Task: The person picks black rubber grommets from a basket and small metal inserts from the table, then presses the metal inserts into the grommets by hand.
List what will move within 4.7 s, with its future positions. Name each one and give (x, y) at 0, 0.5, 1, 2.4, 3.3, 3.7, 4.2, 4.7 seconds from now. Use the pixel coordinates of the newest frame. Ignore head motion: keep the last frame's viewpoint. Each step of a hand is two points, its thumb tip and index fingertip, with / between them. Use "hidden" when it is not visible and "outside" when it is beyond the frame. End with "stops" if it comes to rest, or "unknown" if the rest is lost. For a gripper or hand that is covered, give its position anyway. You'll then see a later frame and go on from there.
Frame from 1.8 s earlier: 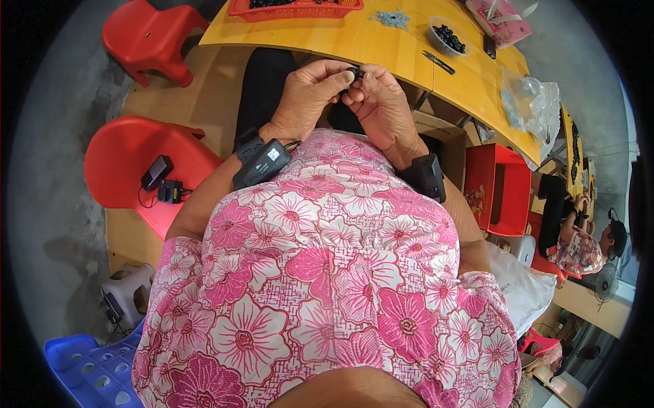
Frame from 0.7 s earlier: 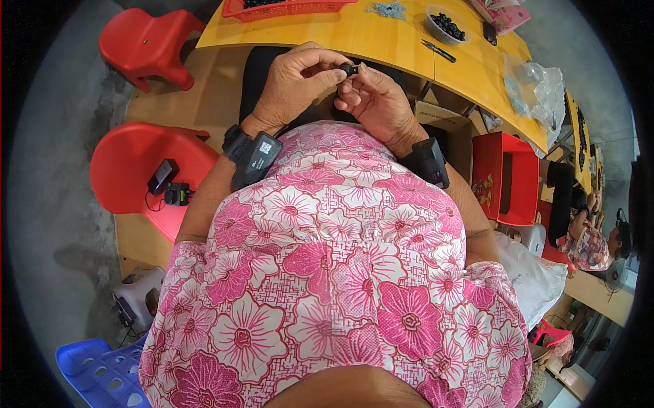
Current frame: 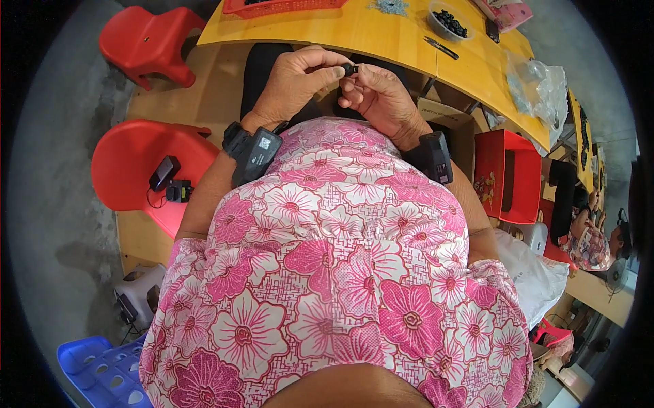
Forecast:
left hand: (339, 72)/(346, 66) (338, 72)/(343, 65) (342, 71)/(347, 63) (339, 72)/(350, 61) (345, 76)/(353, 65) (343, 73)/(351, 68) (348, 77)/(354, 77) (342, 75)/(352, 69)
right hand: (367, 66)/(349, 79) (363, 65)/(345, 78) (366, 63)/(347, 75) (361, 67)/(342, 74) (364, 66)/(349, 75) (359, 67)/(341, 76) (347, 79)/(332, 82) (362, 68)/(346, 76)

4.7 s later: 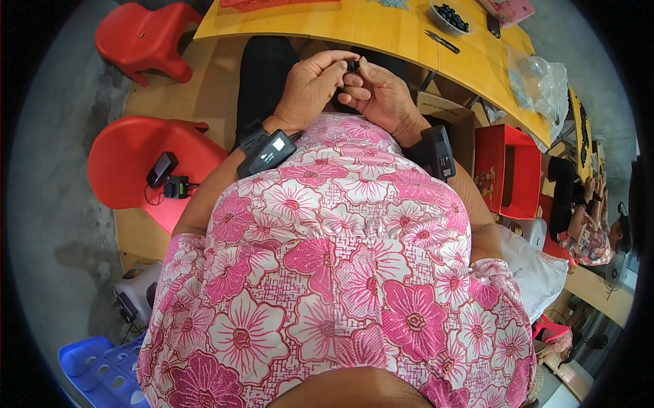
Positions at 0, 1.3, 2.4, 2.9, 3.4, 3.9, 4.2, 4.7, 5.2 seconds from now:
red plastic basket: (278, 3) (278, 3) (278, 3) (278, 3) (278, 3) outside outside (274, 2) (274, 2)
left hand: (345, 66)/(355, 61) (364, 62)/(371, 62) (302, 36)/(314, 32) (276, 13)/(287, 10) (279, 19)/(289, 16) (273, 22)/(283, 20) (273, 22)/(283, 20) (277, 24)/(285, 22) (282, 24)/(288, 22)
right hand: (365, 60)/(349, 68) (366, 62)/(352, 67) outside outside outside outside outside outside outside

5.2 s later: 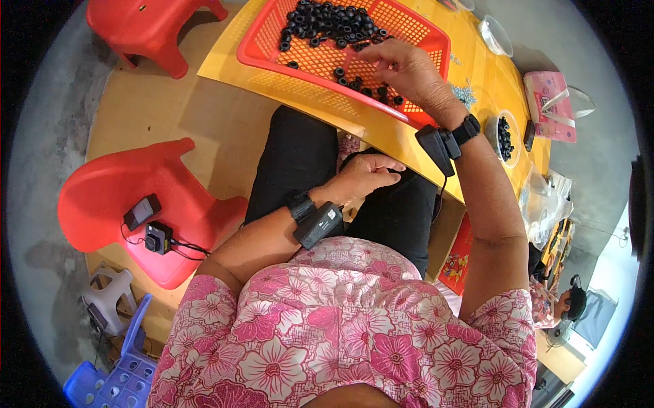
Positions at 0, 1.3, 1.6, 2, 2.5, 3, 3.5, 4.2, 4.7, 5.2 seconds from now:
black rubber grommet: hidden (402, 105) (415, 116) (432, 133) (401, 176) (412, 171) (412, 164) (415, 170) (412, 170) (410, 167)
left hand: (398, 180)/(401, 172) (403, 185)/(407, 177) (402, 186)/(406, 178) (399, 184)/(402, 183) (386, 174)/(391, 163) (408, 171)/(410, 167) (410, 167)/(410, 164) (412, 174)/(413, 172) (410, 173)/(410, 170) (408, 171)/(408, 168)
right hand: (376, 74)/(363, 54) (408, 110)/(404, 96) (408, 111)/(402, 98) (431, 141)/(431, 128) (410, 173)/(399, 176) (419, 166)/(412, 178) (461, 103)/(460, 88) (463, 109)/(464, 100) (453, 114)/(453, 110) (449, 112)/(450, 104)

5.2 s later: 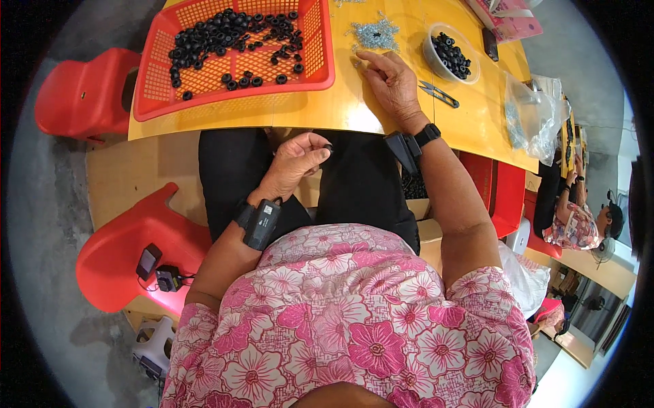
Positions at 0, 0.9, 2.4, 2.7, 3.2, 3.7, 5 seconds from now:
small metal insert: hidden (358, 70) (357, 74) (347, 69) (347, 70) (345, 71) (318, 75)
left hand: (326, 152)/(327, 148) (325, 153)/(325, 150) (350, 88)/(352, 67) (343, 85)/(340, 66) (343, 75)/(339, 73) (341, 76)/(337, 73) (312, 80)/(309, 79)
right hand: (364, 70)/(362, 60) (365, 73)/(364, 67) (364, 76)/(365, 71) (356, 74)/(361, 67) (355, 74)/(361, 66) (351, 76)/(355, 69) (326, 81)/(324, 66)

